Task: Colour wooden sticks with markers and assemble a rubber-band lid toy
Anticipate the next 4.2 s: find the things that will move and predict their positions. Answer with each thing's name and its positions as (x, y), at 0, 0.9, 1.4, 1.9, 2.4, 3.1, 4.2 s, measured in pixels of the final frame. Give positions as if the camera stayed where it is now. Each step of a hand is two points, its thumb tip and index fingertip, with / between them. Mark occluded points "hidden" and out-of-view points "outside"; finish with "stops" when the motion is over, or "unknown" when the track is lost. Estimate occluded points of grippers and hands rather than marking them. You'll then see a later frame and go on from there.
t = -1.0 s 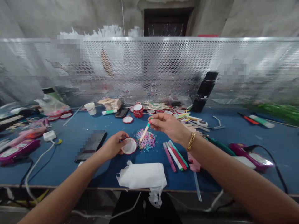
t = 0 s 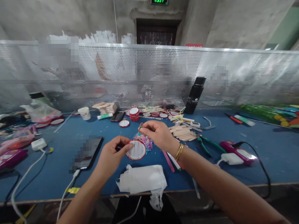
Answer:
red-rimmed white lid with rubber bands: (135, 150) (137, 149) (138, 149) (138, 148) (145, 147) (148, 145) (143, 157)
flat wooden stick with coloured stripes: (139, 136) (138, 137) (138, 137) (138, 136) (143, 133) (145, 131) (141, 143)
left hand: (132, 144)/(130, 145) (133, 143)/(131, 144) (134, 144)/(131, 145) (136, 143)/(131, 145) (144, 141)/(138, 143) (150, 140)/(139, 135) (143, 149)/(135, 147)
right hand: (139, 130)/(141, 132) (138, 132)/(138, 134) (137, 132)/(139, 134) (138, 135)/(138, 129) (144, 145)/(144, 136) (147, 144)/(148, 134) (141, 167)/(153, 146)

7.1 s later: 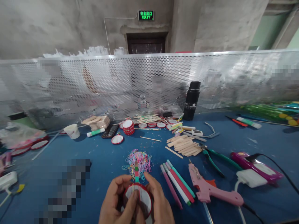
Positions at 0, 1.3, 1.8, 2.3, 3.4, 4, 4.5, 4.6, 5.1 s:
red-rimmed white lid with rubber bands: (138, 200) (139, 202) (139, 201) (140, 202) (138, 196) (143, 196) (142, 198) (142, 198) (140, 200)

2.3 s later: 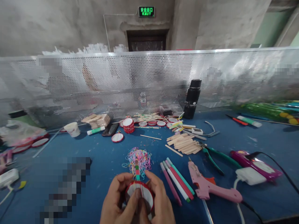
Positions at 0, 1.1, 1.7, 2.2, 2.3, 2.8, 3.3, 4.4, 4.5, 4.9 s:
red-rimmed white lid with rubber bands: (140, 198) (138, 193) (142, 193) (142, 194) (141, 194) (140, 196) (136, 194) (132, 197) (133, 197) (138, 191)
flat wooden stick with coloured stripes: (138, 175) (135, 173) (139, 170) (138, 172) (139, 172) (136, 175) (130, 174) (130, 172) (132, 172) (137, 168)
left hand: (138, 184)/(133, 179) (136, 182)/(129, 177) (137, 186)/(138, 179) (137, 185)/(134, 177) (137, 187)/(136, 177) (139, 184)/(138, 188) (134, 182)/(132, 185) (134, 182)/(130, 181) (134, 183)/(131, 182) (124, 178)/(132, 174)
right hand: (143, 192)/(145, 172) (142, 196)/(144, 174) (147, 195)/(149, 173) (145, 195)/(148, 174) (144, 194)/(148, 175) (140, 195)/(144, 176) (146, 194)/(143, 186) (132, 216)/(137, 179) (131, 215)/(137, 179) (132, 210)/(142, 175)

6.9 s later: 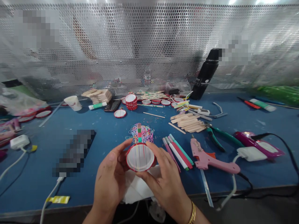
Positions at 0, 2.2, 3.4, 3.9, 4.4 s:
red-rimmed white lid with rubber bands: (141, 157) (117, 140) (113, 140) stops
flat wooden stick with coloured stripes: (140, 139) (119, 129) hidden hidden hidden
left hand: (114, 148)/(129, 141) (115, 137)/(110, 136) (122, 118)/(123, 117) (152, 113)/(152, 107) (155, 113)/(155, 107)
right hand: (137, 170)/(146, 144) (174, 206)/(175, 168) unknown

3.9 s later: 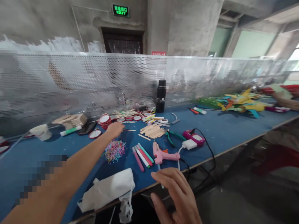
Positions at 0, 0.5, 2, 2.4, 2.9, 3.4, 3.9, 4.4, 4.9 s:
thin wooden stick: (129, 130) (129, 130) (111, 153) (106, 161) (112, 163) (116, 161) (116, 161) (119, 159) (120, 158)
green-handled cutting pliers: (173, 136) (173, 136) (136, 186) (123, 193) (123, 189) (126, 181) stops
left hand: (126, 130)/(126, 126) (129, 130)/(128, 125) (102, 159)/(100, 168) (97, 167)/(96, 177) (102, 168)/(102, 178) (105, 170)/(105, 177) (103, 171)/(112, 170) (99, 173)/(110, 171) (101, 172)/(112, 171)
right hand: (158, 190)/(152, 176) (180, 151)/(177, 143) (147, 188)/(125, 187) (124, 207)/(115, 176) (124, 200)/(116, 173) (120, 196)/(123, 164) (121, 198)/(120, 171) (122, 197)/(121, 170) (122, 194)/(118, 170)

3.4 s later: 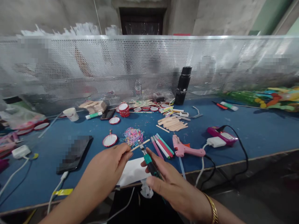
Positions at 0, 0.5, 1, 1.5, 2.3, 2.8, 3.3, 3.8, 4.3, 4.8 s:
thin wooden stick: (140, 146) (143, 145) (143, 144) (144, 143) (143, 143) (143, 143) (130, 139) (134, 137) (134, 139) (128, 139)
green-handled cutting pliers: (151, 166) (152, 167) (152, 166) (152, 165) (152, 165) (151, 163) (167, 155) (153, 124) (144, 119) (148, 120)
left hand: (128, 152)/(127, 159) (128, 153)/(135, 153) (124, 154)/(132, 154) (124, 153)/(133, 154) (130, 151)/(133, 159) (132, 150)/(132, 158) (125, 144)/(129, 149) (132, 140)/(130, 149) (131, 140)/(127, 149) (125, 142)/(126, 149)
right hand: (146, 178)/(145, 150) (146, 179)/(142, 155) (148, 179)/(143, 155) (147, 176)/(141, 154) (146, 176)/(144, 152) (146, 174)/(142, 153) (163, 162)/(156, 148) (152, 132)/(149, 122) (142, 123)/(144, 118) (129, 141)/(132, 142)

